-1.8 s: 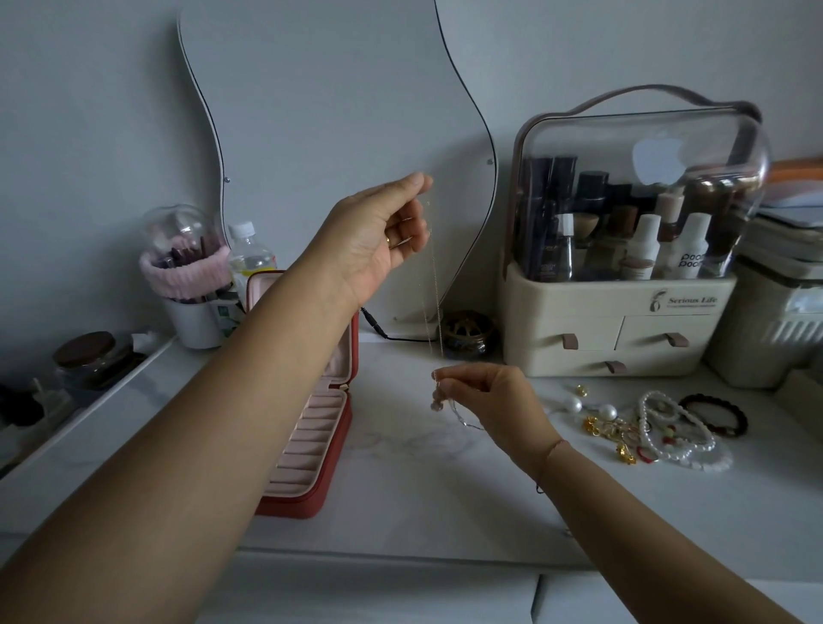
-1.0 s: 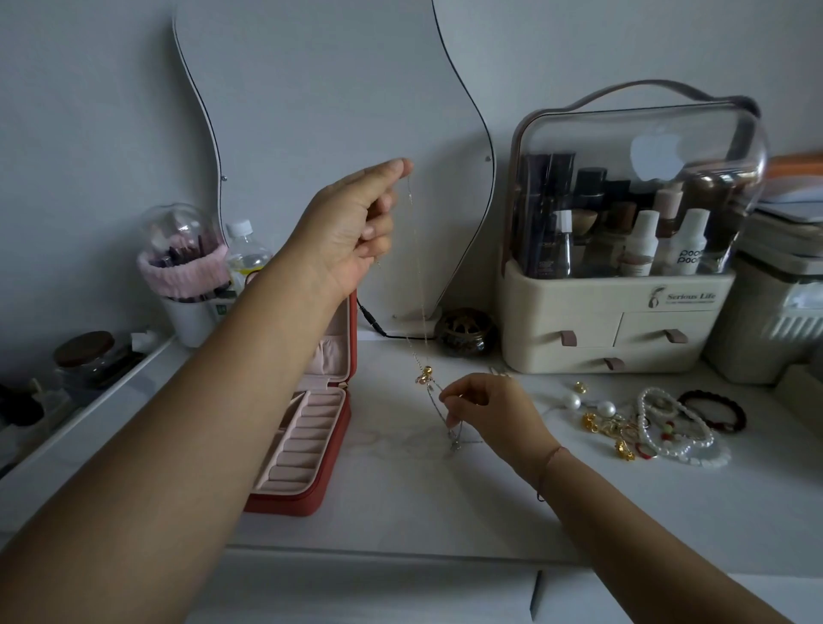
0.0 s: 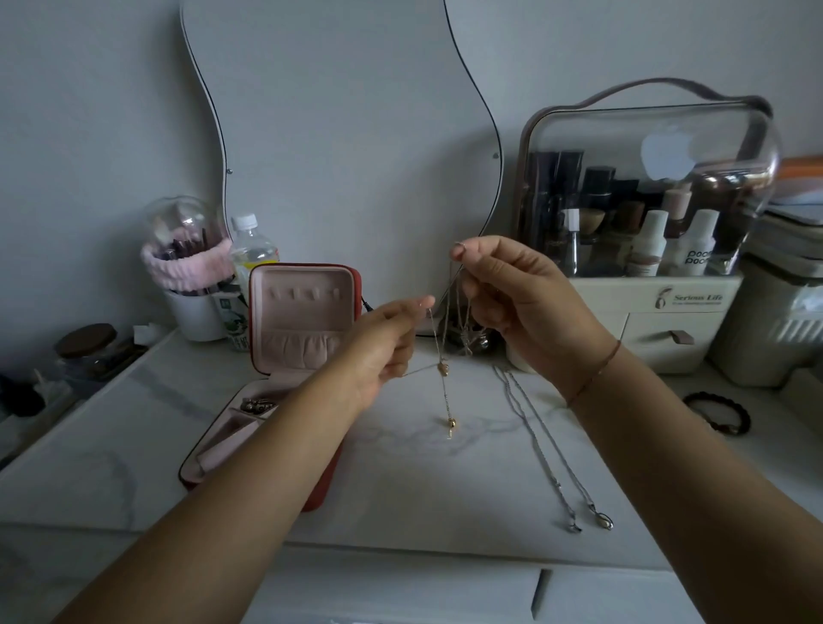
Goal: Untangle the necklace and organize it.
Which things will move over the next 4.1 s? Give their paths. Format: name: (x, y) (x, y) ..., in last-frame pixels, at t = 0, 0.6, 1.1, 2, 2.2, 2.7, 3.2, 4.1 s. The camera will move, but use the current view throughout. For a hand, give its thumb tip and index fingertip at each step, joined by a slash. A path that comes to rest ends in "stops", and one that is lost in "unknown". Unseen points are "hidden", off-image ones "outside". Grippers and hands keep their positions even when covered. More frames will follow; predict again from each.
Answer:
gold necklace with gold pendant: (437, 373) (466, 415) (464, 413) (474, 421) (464, 415) (440, 428) stops
silver chain necklace with rose-gold pendant: (447, 315) (471, 329) (471, 333) (462, 354) (458, 350) (464, 351) (470, 380) (474, 345)
left hand: (430, 306)/(433, 304) (454, 413)/(448, 390) (456, 380)/(454, 380) (486, 435)/(492, 439) (475, 431)/(479, 440) (447, 395)/(440, 383) (457, 361)/(460, 362) (477, 378)/(474, 361)
right hand: (468, 257)/(456, 261) (479, 279)/(468, 275) (475, 281)/(469, 280) (465, 289)/(470, 286) (468, 287)/(474, 284) (470, 285)/(470, 286) (453, 329)/(442, 331) (499, 275)/(491, 256)

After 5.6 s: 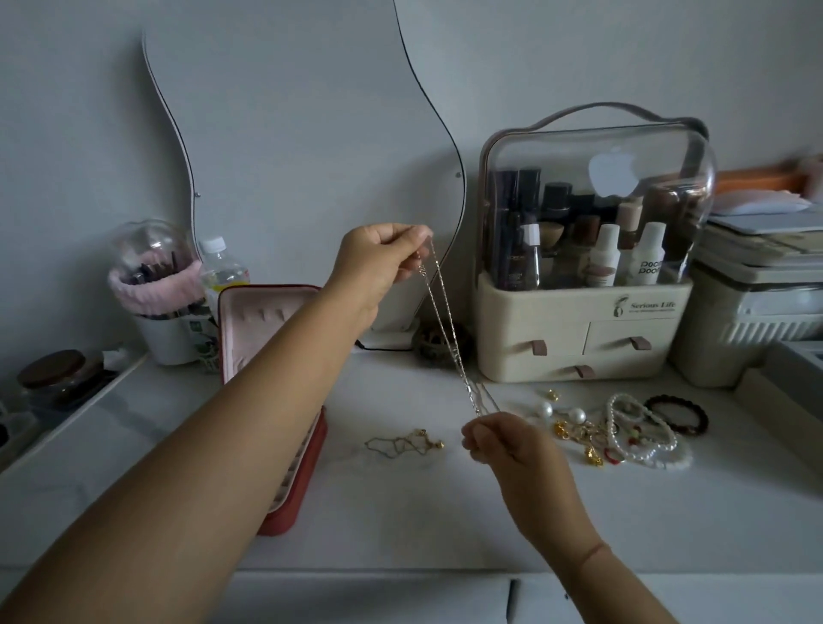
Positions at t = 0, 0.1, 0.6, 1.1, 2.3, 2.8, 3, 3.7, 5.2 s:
gold necklace with gold pendant: (404, 444) (404, 444) (404, 444) (404, 444) (409, 443) (416, 463) (414, 465) (414, 463) (451, 454)
silver chain necklace with rose-gold pendant: (447, 324) (453, 351) (474, 431) (472, 442) (452, 460) stops
left hand: (422, 230)/(430, 236) (412, 257)/(420, 262) (437, 363)/(440, 363) (447, 376)/(451, 373) (383, 420)/(401, 414) (384, 437)/(397, 413) (388, 442)/(391, 404) (378, 414)/(381, 391) (437, 396)/(436, 369)
right hand: (477, 429)/(463, 435) (495, 445)/(479, 454) (510, 504)/(495, 500) (499, 514)/(494, 526) (438, 439)/(431, 443) (462, 516)/(457, 522) (457, 520)/(450, 516) (447, 568)/(448, 523) (446, 605)/(459, 522)

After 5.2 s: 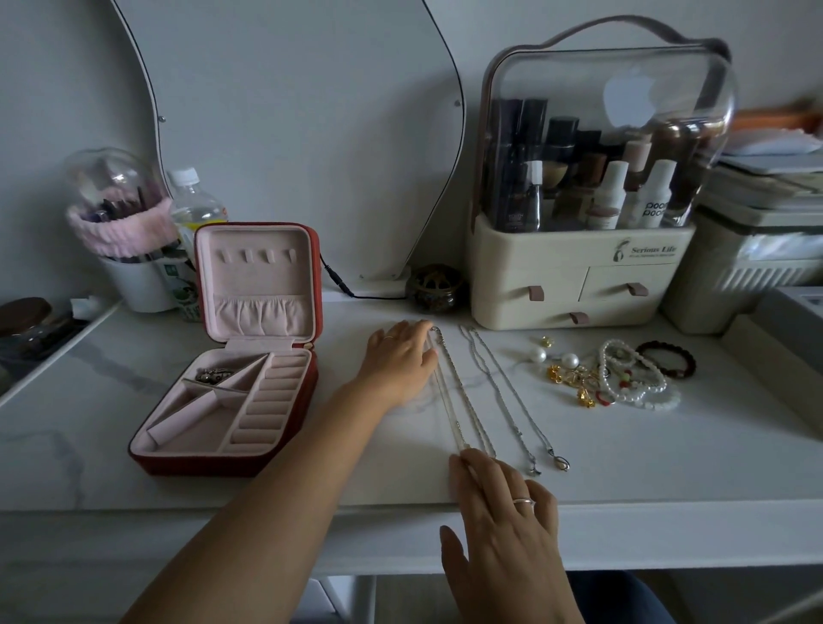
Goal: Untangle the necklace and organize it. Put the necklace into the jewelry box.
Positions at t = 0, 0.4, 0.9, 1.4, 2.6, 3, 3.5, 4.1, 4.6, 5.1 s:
gold necklace with gold pendant: (446, 396) (448, 401) (446, 402) (450, 413) (460, 393) (458, 398) (458, 398) (458, 398) (458, 398) (458, 386)
silver chain necklace with rose-gold pendant: (464, 395) (464, 395) (464, 395) (485, 396) (487, 433) stops
red jewelry box with pink lining: (246, 351) (246, 351) (246, 351) (246, 351) (246, 351) (246, 351) (249, 357) (363, 351) (370, 347) (370, 347)
left hand: (430, 342)/(429, 316) (428, 340)/(426, 314) (436, 342)/(435, 316) (459, 339)/(450, 316) (445, 339)/(436, 311) (256, 331)/(249, 309) (196, 357)/(230, 363) (319, 357)/(332, 342) (480, 462)/(475, 444) (492, 468)/(491, 461)
right hand: (440, 534)/(454, 460) (500, 528)/(471, 458) (477, 524)/(454, 450) (500, 517)/(481, 457) (484, 513)/(459, 459) (295, 440)/(324, 379) (305, 403)/(294, 379) (424, 393)/(410, 372) (552, 404)/(540, 389) (570, 433)/(556, 416)

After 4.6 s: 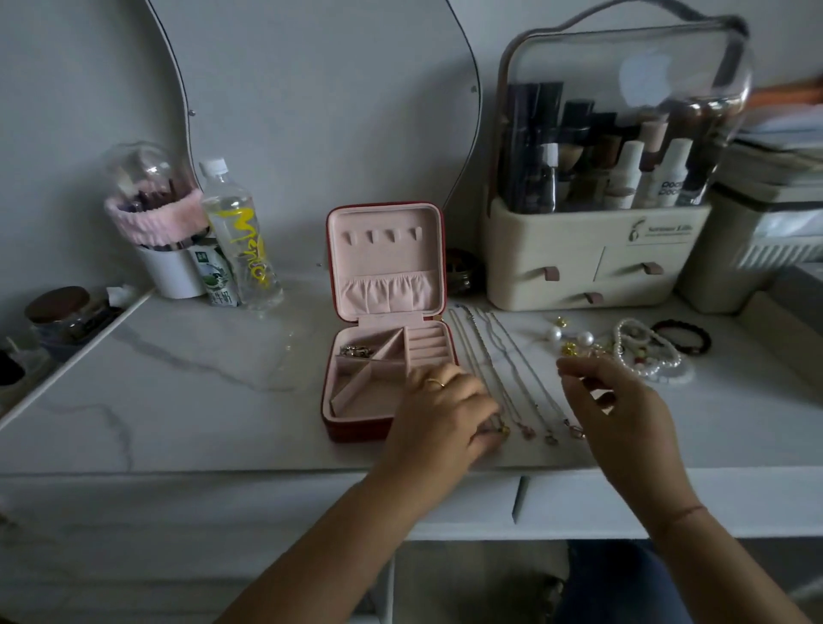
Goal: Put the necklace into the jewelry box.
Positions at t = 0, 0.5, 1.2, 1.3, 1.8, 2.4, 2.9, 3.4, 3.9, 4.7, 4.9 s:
gold necklace with gold pendant: (473, 363) (500, 361) (480, 352) (454, 339) (378, 311) (383, 326) (384, 324) (372, 239) (365, 249) (352, 265) (355, 270)
left hand: (500, 429)/(494, 414) (511, 437)/(509, 431) (459, 354)/(467, 338) (435, 343)/(448, 328) (390, 339)/(392, 317) (395, 285)/(396, 278) (376, 282)/(385, 284) (354, 241)/(366, 244) (357, 235)/(356, 230) (335, 224)/(331, 231) (336, 230)/(335, 240)
right hand: (568, 376)/(557, 361) (586, 402)/(572, 386) (474, 344)/(451, 350) (452, 320)/(434, 326) (395, 265)/(379, 270) (382, 274)/(369, 279) (397, 273)/(378, 276) (399, 223)/(387, 242) (372, 244)/(371, 258) (367, 219)/(371, 230) (369, 220)/(377, 237)

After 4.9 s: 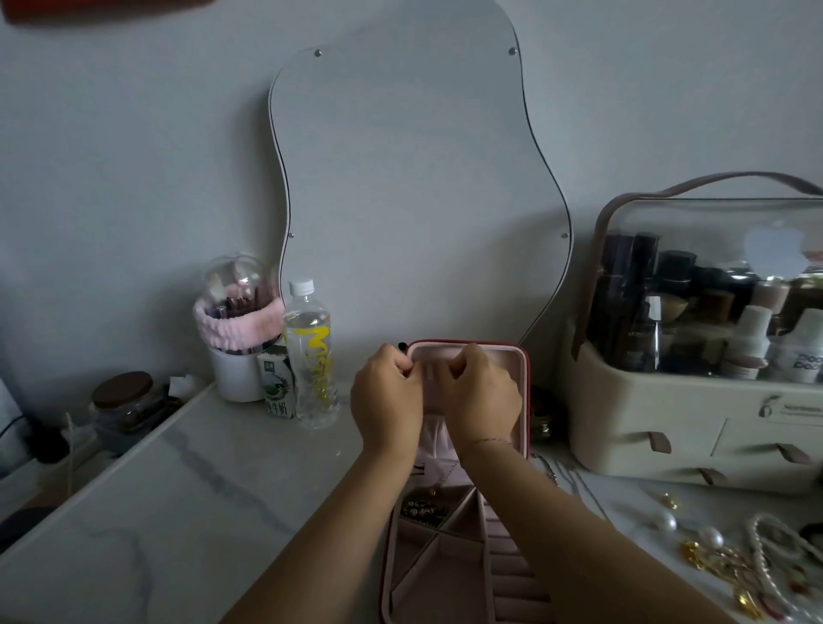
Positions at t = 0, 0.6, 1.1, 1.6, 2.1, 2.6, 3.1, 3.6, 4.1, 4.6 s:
gold necklace with gold pendant: (428, 412) (432, 405) (436, 411) (436, 412) (429, 391) (431, 400) stops
silver chain necklace with rose-gold pendant: (550, 472) (550, 472) (550, 472) (550, 472) (550, 472) (550, 472) (550, 472) (585, 557) outside outside
left hand: (410, 361)/(408, 373) (435, 452)/(442, 457) (431, 421)/(434, 411) (427, 421)/(425, 425) (419, 408)/(418, 426) (424, 407)/(418, 425) outside outside outside outside
right hand: (447, 355)/(454, 374) (424, 420)/(421, 442) (459, 470)/(454, 491) (464, 474)/(457, 494) (455, 355)/(437, 370) (494, 404)/(479, 403) outside outside outside outside

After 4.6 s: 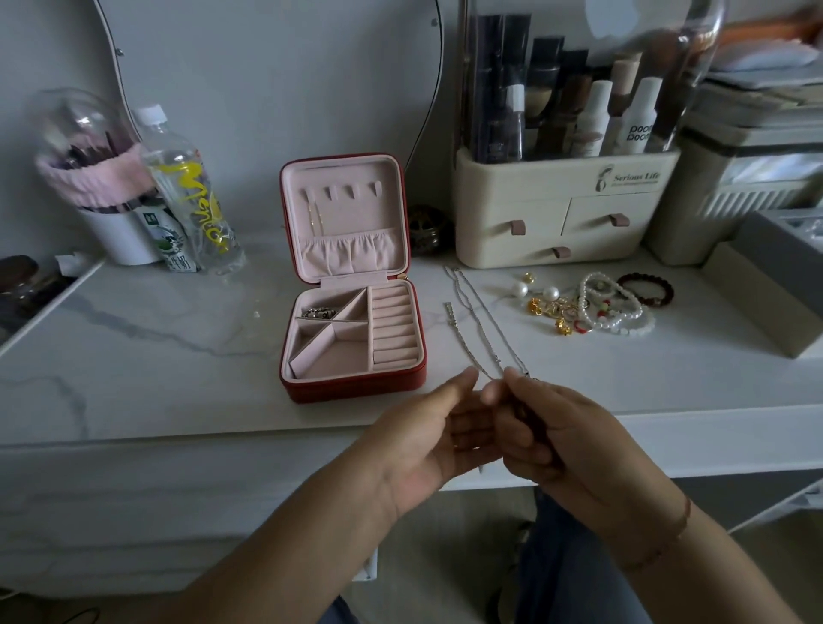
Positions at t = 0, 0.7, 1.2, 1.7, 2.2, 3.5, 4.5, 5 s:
silver chain necklace with rose-gold pendant: (469, 354) (423, 283) (341, 237) (351, 203) (342, 219) (349, 222) (350, 231) (343, 238)
left hand: (482, 370)/(507, 405) (413, 233)/(420, 237) (309, 137)/(313, 141) (337, 157)/(342, 156) (312, 180)/(319, 193) (309, 181)/(315, 192) (330, 262)/(337, 259) (327, 226)/(329, 247)
right hand: (505, 368)/(478, 404) (428, 307)/(413, 358) (354, 288)/(353, 316) (338, 171)/(336, 169) (344, 175)/(345, 185) (345, 174)/(359, 189) (340, 243)/(343, 264) (355, 256)/(351, 277)

